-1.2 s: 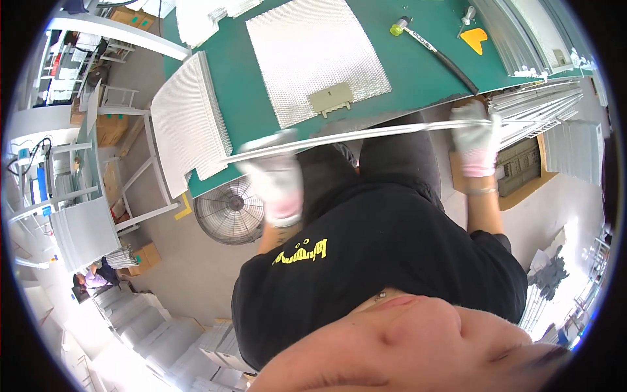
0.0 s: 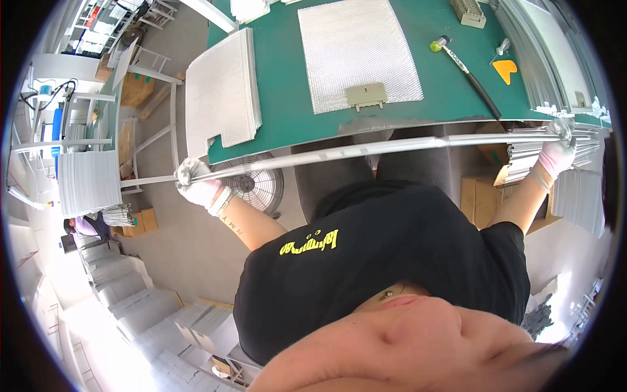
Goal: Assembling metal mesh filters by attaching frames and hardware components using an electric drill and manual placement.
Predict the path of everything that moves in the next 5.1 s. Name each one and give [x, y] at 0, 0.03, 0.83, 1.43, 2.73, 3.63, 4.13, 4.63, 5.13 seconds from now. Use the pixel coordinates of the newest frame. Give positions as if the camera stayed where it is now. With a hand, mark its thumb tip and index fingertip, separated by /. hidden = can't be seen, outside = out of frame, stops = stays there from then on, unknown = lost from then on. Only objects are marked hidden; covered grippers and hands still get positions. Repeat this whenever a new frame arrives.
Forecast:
long bendable aluminium frame strip: [392, 146] [392, 156] [391, 162] [435, 164] [438, 176] [424, 199] [428, 194] [420, 95] [412, 93]
metal mesh sheet with grey latch: [359, 54] [359, 54] [359, 54] [359, 54] [338, 58] [306, 55] [258, 4] outside [336, 12]
left hand: [169, 179]/[178, 183] [170, 176]/[179, 180] [197, 149]/[211, 145] [373, 144]/[384, 141] [397, 113]/[404, 103] [266, 147]/[226, 135] [228, 164]/[212, 140] [248, 30]/[240, 14] [303, 84]/[297, 65]
right hand: [576, 132]/[571, 124] [575, 132]/[569, 124] [571, 94]/[568, 101] [422, 74]/[411, 78] [401, 78]/[396, 75] [402, 98]/[387, 79] [422, 73]/[436, 75] [428, 3]/[435, 11] [410, 61]/[405, 44]

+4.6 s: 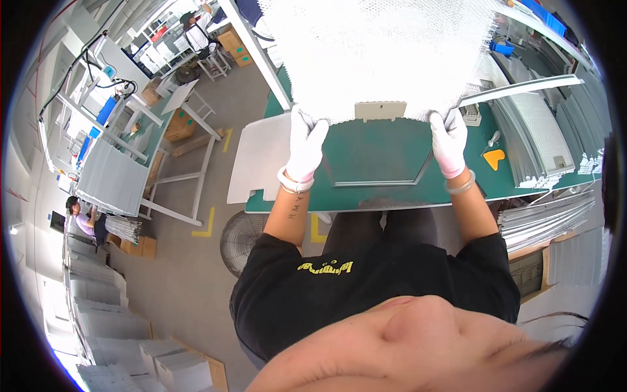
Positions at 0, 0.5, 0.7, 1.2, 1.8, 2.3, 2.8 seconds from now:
long bendable aluminium frame strip: [419, 176] [416, 180] [415, 174] [414, 173] [398, 150] [409, 168] [405, 168]
metal mesh sheet with grey latch: [377, 49] [370, 112] [374, 114] [378, 140] [372, 174] [377, 219] [373, 219]
left hand: [317, 116]/[314, 103] [338, 165]/[335, 150] [314, 132]/[310, 117] [326, 145]/[321, 129] [301, 200]/[317, 196] [356, 204]/[364, 189] [376, 187]/[380, 181]
right hand: [432, 112]/[435, 117] [417, 156]/[415, 143] [437, 127]/[437, 116] [429, 140]/[427, 126] [454, 179]/[443, 170] [453, 258]/[460, 242] [451, 238]/[453, 224]

